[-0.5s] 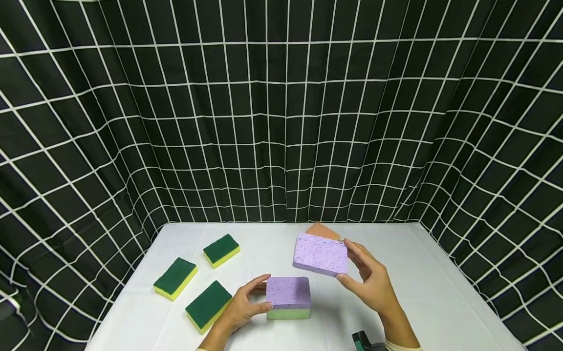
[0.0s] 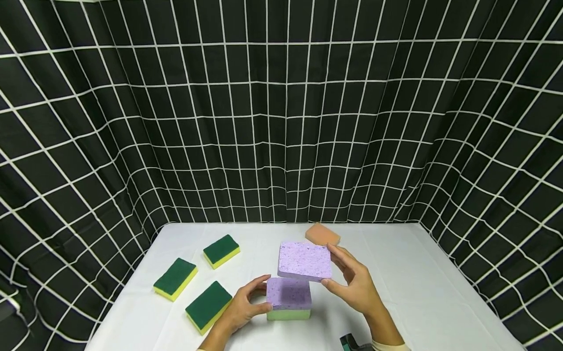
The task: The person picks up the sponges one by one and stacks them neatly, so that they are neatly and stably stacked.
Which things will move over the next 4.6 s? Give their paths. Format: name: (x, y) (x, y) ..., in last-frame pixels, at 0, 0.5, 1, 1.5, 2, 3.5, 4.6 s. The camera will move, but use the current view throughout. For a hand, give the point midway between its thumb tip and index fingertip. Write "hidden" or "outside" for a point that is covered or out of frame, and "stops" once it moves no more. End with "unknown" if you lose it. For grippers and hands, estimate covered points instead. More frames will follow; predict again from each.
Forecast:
purple sponge: (304, 261) (292, 270) (290, 277) (290, 284) stops
right hand: (332, 264) (318, 271) (315, 276) (312, 282) (312, 284) (313, 287) (323, 273)

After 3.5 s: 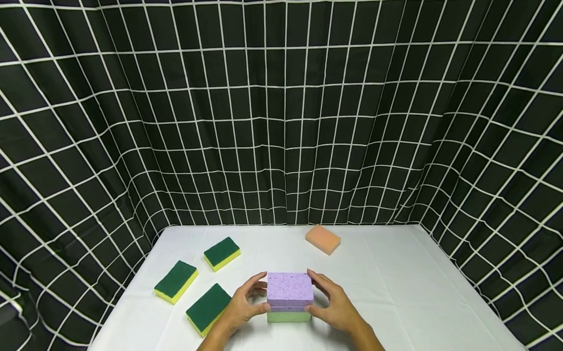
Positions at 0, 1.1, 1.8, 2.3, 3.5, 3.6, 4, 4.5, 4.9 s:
right hand: (313, 289) (322, 275) (355, 234) (367, 214) (358, 214) (357, 216) (355, 224) (349, 237) (346, 242)

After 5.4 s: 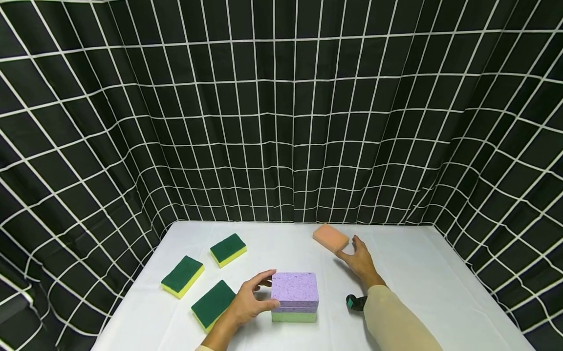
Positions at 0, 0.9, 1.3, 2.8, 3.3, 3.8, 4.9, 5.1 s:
orange sponge: (331, 238) (331, 238) (333, 239) (343, 232) (344, 232) (342, 234) (319, 254) (316, 259)
right hand: (352, 244) (348, 245) (352, 243) (363, 238) (365, 237) (365, 239) (345, 258) (341, 262)

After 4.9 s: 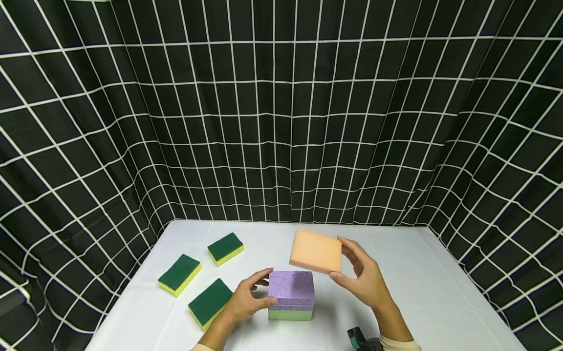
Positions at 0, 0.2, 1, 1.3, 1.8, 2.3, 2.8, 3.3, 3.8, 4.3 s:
orange sponge: (316, 253) (312, 257) (295, 276) (294, 279) stops
left hand: (280, 284) (280, 285) (279, 285) (279, 284) (279, 284) (280, 282) (281, 283) (278, 284) (266, 276) (256, 269)
right hand: (341, 256) (337, 260) (318, 276) (315, 279) (313, 279) stops

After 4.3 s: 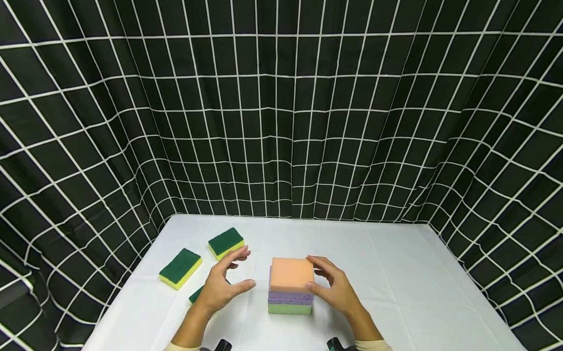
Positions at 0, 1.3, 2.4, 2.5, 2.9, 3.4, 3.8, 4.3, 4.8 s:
green and yellow scouring sponge: (197, 295) (197, 295) (197, 295) (197, 295) (208, 292) (208, 292) (208, 285) (211, 276) (219, 265)
left hand: (257, 265) (206, 267) (209, 291) (209, 294) (209, 302) (207, 303) (205, 297) (207, 285) (216, 271)

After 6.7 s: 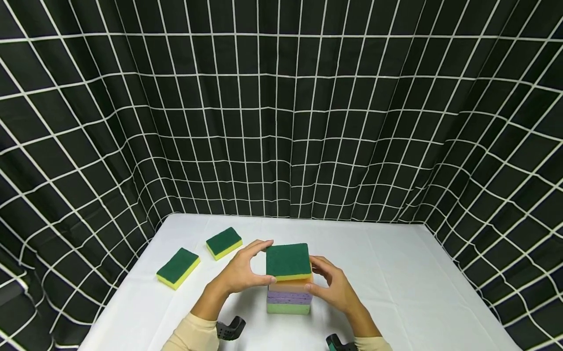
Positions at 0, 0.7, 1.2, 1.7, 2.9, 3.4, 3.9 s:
left hand: (281, 261) (284, 262) (284, 262) (285, 262) (281, 259) (216, 235) (130, 237)
right hand: (311, 271) (312, 269) (312, 272) (312, 272) (312, 259) stops

